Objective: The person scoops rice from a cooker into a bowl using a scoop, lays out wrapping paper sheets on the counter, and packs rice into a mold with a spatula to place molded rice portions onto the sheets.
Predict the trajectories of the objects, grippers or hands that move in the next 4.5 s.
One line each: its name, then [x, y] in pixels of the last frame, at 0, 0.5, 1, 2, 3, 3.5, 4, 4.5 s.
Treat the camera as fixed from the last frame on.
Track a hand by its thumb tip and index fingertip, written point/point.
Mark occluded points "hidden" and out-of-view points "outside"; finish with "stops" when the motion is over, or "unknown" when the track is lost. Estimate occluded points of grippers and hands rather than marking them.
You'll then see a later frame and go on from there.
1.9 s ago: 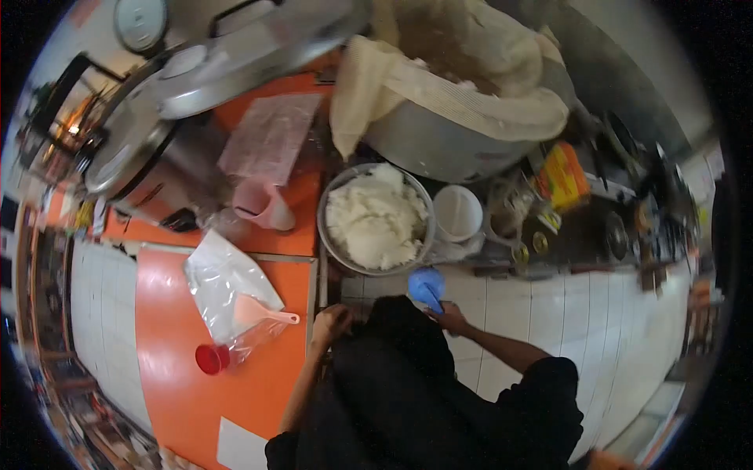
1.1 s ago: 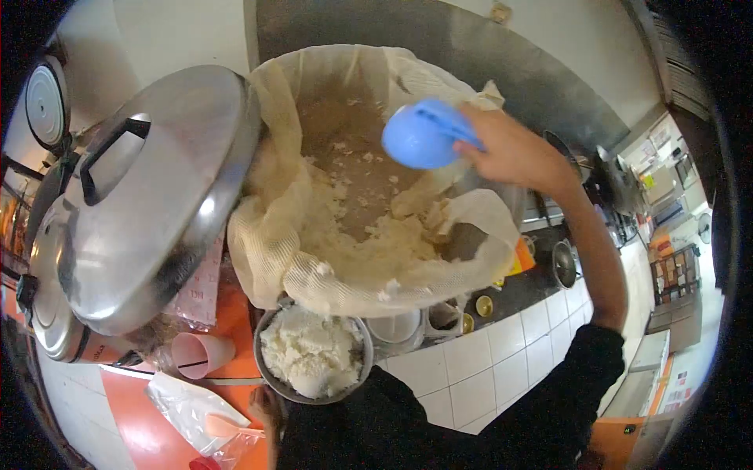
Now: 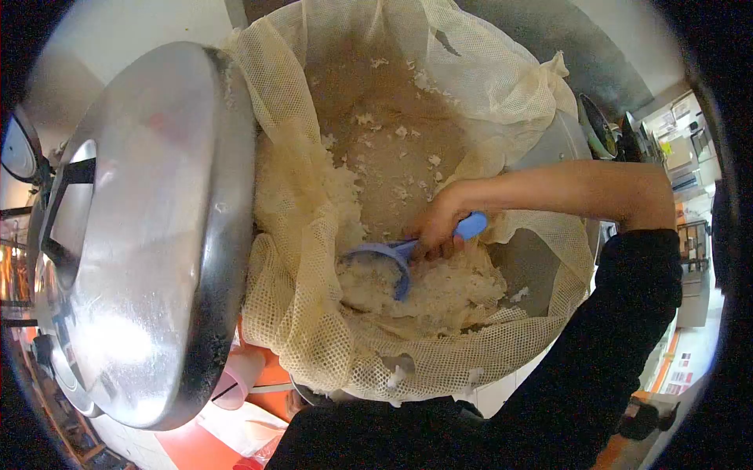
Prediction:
blue plastic scoop: [388, 261] [412, 235] [423, 236] [445, 238] [562, 463] [383, 360] [343, 361] [350, 383]
left hand: [307, 387]/[301, 391] [306, 387]/[301, 392] [306, 390]/[302, 394] [306, 389]/[302, 391] outside outside [400, 439]/[411, 430] [397, 429]/[404, 419]
right hand: [414, 264]/[425, 258] [443, 231]/[452, 217] [442, 227]/[451, 218] [459, 257]/[473, 250] [566, 464]/[547, 469] [394, 373]/[401, 360] [351, 377]/[368, 355] [365, 402]/[383, 374]

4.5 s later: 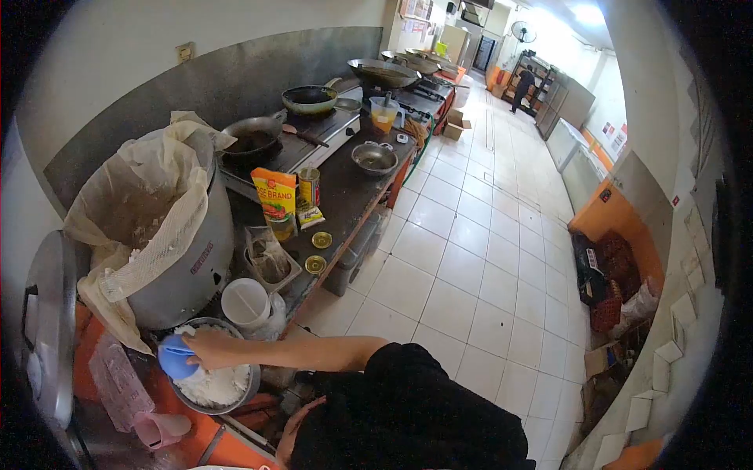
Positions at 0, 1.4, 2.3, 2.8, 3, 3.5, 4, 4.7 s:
blue plastic scoop: [178, 356] [193, 369] [211, 457] [214, 463] [224, 466] [209, 441] [202, 422] [187, 422]
red cup mold: outside outside outside outside outside outside [198, 457] [194, 452]
left hand: [299, 404]/[302, 393] [313, 451]/[312, 446] outside outside outside outside [207, 454]/outside outside
right hand: [194, 365]/[192, 339] [201, 367]/[189, 352] [227, 455]/[211, 446] [233, 468]/[216, 463] outside [239, 450]/[230, 452] [235, 442]/[216, 438] [190, 441]/[169, 414]

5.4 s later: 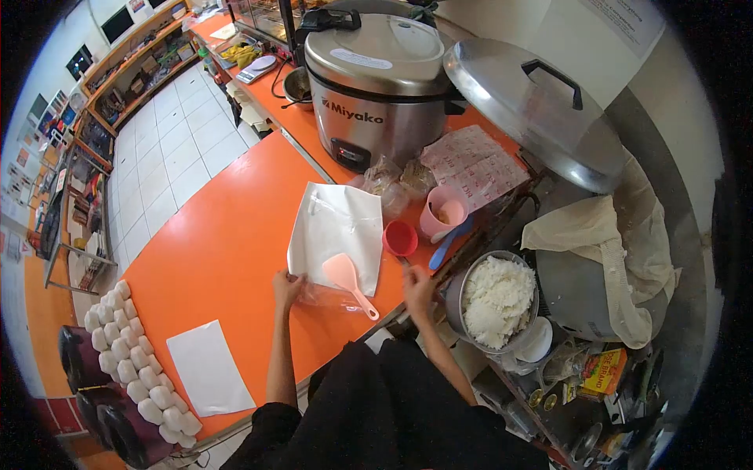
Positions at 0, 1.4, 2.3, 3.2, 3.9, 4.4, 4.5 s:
pink rice spatula: [345, 277] [308, 235] [332, 231] [466, 413] [489, 464] [513, 465] [515, 466]
clear plastic bag: [334, 249] [307, 322] [173, 318] [449, 398] [472, 447] [498, 449] [501, 448]
thick stack of white wrapping paper: [338, 237] [305, 299] [283, 250] [276, 254] stops
left hand: [306, 276]/[297, 275] [276, 338]/[274, 335] [152, 364]/[152, 355] outside outside outside outside
right hand: [402, 271]/[407, 271] [315, 260]/[324, 255] [312, 244]/[323, 252] [447, 415]/[448, 411] [473, 461]/[474, 464] [497, 464]/[495, 468] [500, 465]/[497, 469]

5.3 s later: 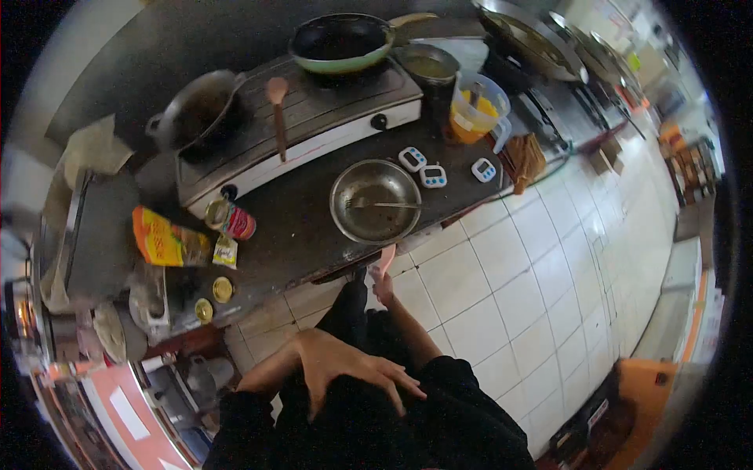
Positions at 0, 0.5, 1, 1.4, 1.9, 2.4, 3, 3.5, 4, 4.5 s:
pink rice spatula: [386, 260] [307, 334] [237, 394] [173, 452] outside outside [108, 399] outside [157, 469] outside
thin stack of white wrapping paper: outside outside outside outside outside outside [182, 463] [182, 466] stops
left hand: [317, 421]/[401, 405] outside/[342, 451] [243, 464]/[250, 460] outside outside outside outside outside outside outside
right hand: [377, 271]/[373, 268] [403, 334]/[402, 322] [253, 396]/[255, 393] [181, 453]/[182, 450] outside [152, 461]/[154, 460] [110, 397]/[111, 394] [173, 465]/[169, 462] [154, 458]/[156, 460] outside

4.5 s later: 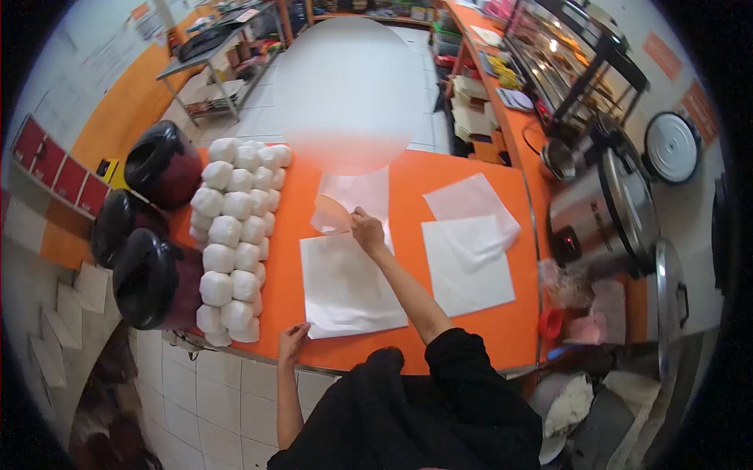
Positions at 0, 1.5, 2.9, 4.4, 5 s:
pink rice spatula: [334, 214] [333, 315] [319, 302] [385, 317] [336, 295]
thin stack of white wrapping paper: [352, 284] [357, 291] [335, 280] [314, 302] [288, 288]
white wrapping paper sheet: hidden hidden hidden [381, 293] [400, 298]
left hand: [307, 324]/[308, 325] [308, 333]/[310, 334] [292, 330]/[296, 330] [274, 325]/[275, 327] [299, 325]/[294, 326]
right hand: [353, 221]/[355, 222] [349, 326]/[354, 323] [334, 320]/[334, 307] [394, 333]/[396, 325] [322, 330]/[326, 333]

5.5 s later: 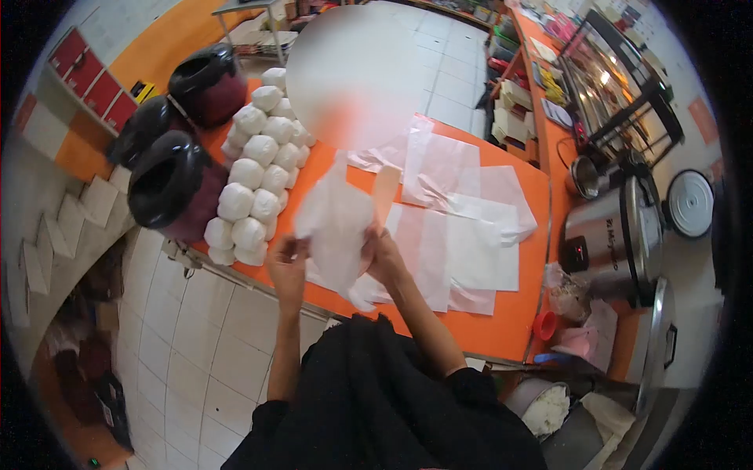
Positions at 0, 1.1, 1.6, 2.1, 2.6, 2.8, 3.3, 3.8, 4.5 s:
red cup mold: [545, 325] [545, 325] [545, 325] [545, 325] [545, 324] [547, 322] [559, 400] stops
pink rice spatula: [385, 195] [524, 207] [477, 265] [501, 337] [536, 452] [555, 448] [551, 440] [555, 420] [551, 426]
thin stack of white wrapping paper: [329, 229] [316, 231] [344, 222] stops
white wrapping paper sheet: [347, 233] [550, 213] [528, 206] stops
left hand: [303, 238]/[303, 235] [281, 249]/[268, 248] [401, 292]/[415, 271] [431, 303]/[442, 291] [538, 338]/[552, 307] [543, 338]/[555, 311] [550, 411]/[575, 391] stops
right hand: [375, 223]/[368, 225] [523, 221]/[530, 215] [484, 277]/[484, 263] [484, 353]/[489, 346] [518, 467]/[520, 460] [541, 462]/[541, 458] [543, 453]/[536, 453] [542, 434]/[540, 430] [535, 437]/[540, 432]

